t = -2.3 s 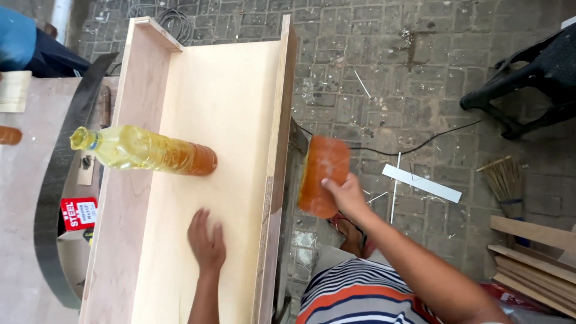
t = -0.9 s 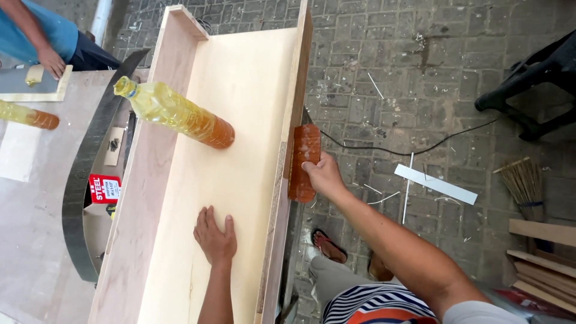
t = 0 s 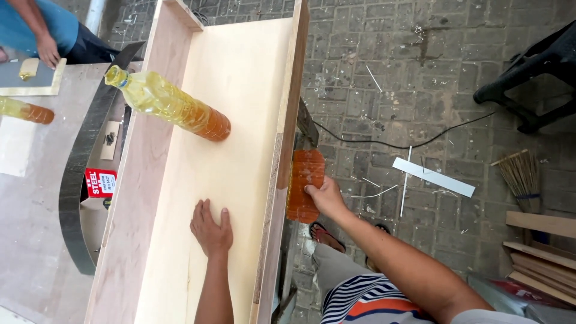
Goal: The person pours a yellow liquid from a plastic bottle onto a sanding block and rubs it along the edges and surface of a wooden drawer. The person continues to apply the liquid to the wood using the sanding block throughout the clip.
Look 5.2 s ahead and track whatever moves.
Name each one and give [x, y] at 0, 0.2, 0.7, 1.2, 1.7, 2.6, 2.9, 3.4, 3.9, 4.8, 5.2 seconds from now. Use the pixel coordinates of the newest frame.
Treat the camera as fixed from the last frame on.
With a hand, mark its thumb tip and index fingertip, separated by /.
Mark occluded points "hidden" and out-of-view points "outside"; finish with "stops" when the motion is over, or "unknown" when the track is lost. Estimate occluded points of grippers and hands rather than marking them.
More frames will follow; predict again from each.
orange plastic spreader: [305, 185] [303, 185] [302, 181] [324, 142] [309, 157] [303, 153] [301, 147] [308, 220] [301, 225] [327, 187] [310, 234]
right hand: [305, 189]/[305, 185] [304, 191]/[304, 188] [306, 188]/[304, 187] [319, 157]/[325, 148] [308, 159]/[309, 155] [302, 156]/[300, 151] [300, 154]/[303, 140] [302, 223]/[305, 216] [303, 227]/[300, 222] [323, 207]/[332, 186] [305, 240]/[310, 228]

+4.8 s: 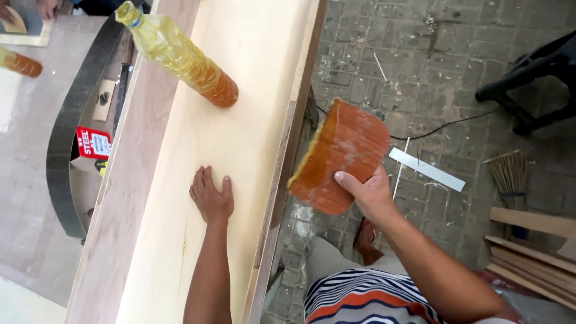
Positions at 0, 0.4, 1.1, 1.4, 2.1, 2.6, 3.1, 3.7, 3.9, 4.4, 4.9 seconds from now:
orange plastic spreader: [339, 156] [313, 206] [298, 203] [301, 201] [292, 205] [335, 217] [297, 238] [290, 237] [296, 236] [283, 253] [309, 187]
right hand: [334, 175]/[343, 156] [308, 211]/[312, 200] [295, 211]/[294, 200] [298, 209]/[298, 198] [291, 215]/[293, 195] [320, 225]/[333, 213] [294, 244]/[295, 235] [290, 248]/[289, 241] [293, 246]/[292, 237] [283, 259]/[281, 243] [303, 193]/[306, 188]

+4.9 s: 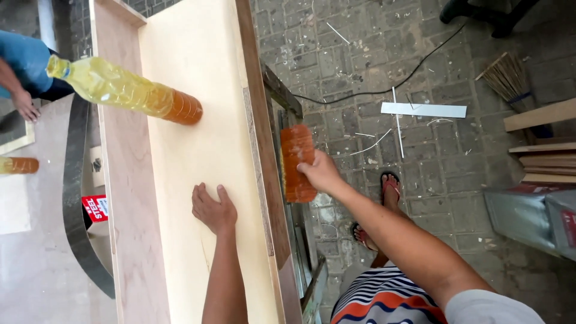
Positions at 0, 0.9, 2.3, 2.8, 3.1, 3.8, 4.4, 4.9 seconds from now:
orange plastic spreader: [298, 164] [289, 161] [289, 141] [283, 139] [281, 141] [331, 218] [313, 251] [312, 251]
left hand: [219, 186]/[204, 184] [219, 185]/[204, 184] [219, 187]/[204, 185] [220, 186]/[205, 184] [221, 186]/[205, 185] [225, 220]/[212, 213] [237, 278]/[219, 268] [237, 278]/[219, 268]
right hand: [295, 171]/[296, 166] [288, 166]/[288, 164] [288, 149]/[287, 145] [284, 148]/[282, 148] [282, 142]/[281, 139] [327, 230]/[328, 213] [312, 253]/[316, 253] [315, 256]/[322, 255]

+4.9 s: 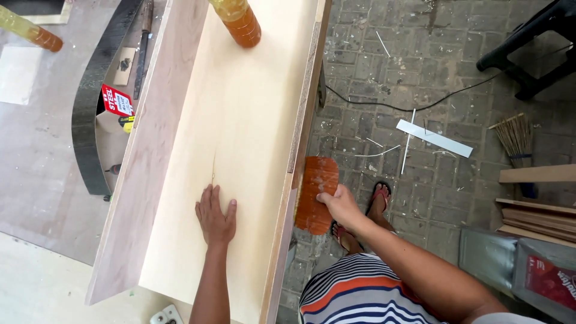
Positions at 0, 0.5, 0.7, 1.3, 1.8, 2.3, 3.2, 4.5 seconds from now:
orange plastic spreader: [316, 194] [312, 195] [311, 196] [335, 195] [315, 213] [311, 204] [323, 204] [305, 250]
left hand: [233, 201]/[218, 188] [235, 201]/[219, 188] [234, 200]/[218, 188] [233, 204]/[218, 191] [234, 246]/[219, 228] [235, 243]/[219, 228] stops
right hand: [318, 198]/[324, 201] [314, 196]/[320, 199] [313, 196]/[320, 200] [330, 199]/[331, 192] [317, 213]/[328, 217] [315, 209]/[318, 214] [321, 216]/[323, 203] [296, 262]/[298, 249]

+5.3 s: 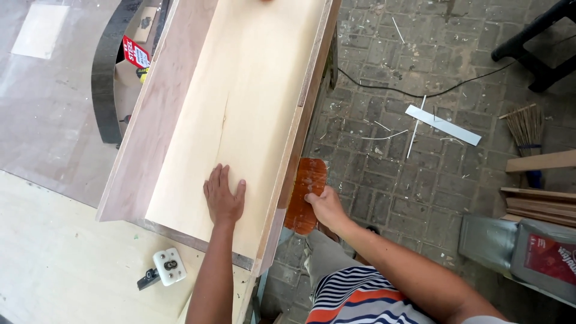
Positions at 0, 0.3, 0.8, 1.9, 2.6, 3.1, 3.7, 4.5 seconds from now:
orange plastic spreader: [305, 195] [306, 195] [298, 200] [301, 227] [289, 237] [300, 247] [293, 248] [311, 248]
right hand: [311, 198]/[308, 201] [311, 199]/[307, 205] [308, 202]/[306, 209] [317, 232]/[312, 234] [285, 243]/[285, 234] [298, 247]/[298, 240] [297, 252]/[293, 244] [308, 253]/[312, 243]

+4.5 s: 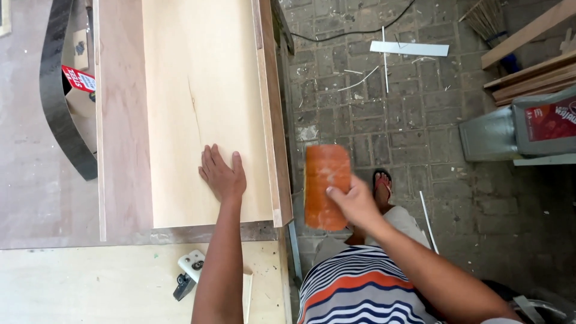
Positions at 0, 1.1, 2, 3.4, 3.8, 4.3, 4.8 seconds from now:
orange plastic spreader: [327, 186] [303, 206] [303, 177] [322, 125] [300, 149] [297, 146] [294, 146]
right hand: [325, 190]/[326, 182] [305, 209]/[299, 200] [307, 177]/[302, 172] [320, 131]/[320, 124] [303, 153]/[301, 152] [299, 151]/[299, 152] [295, 149]/[291, 147]

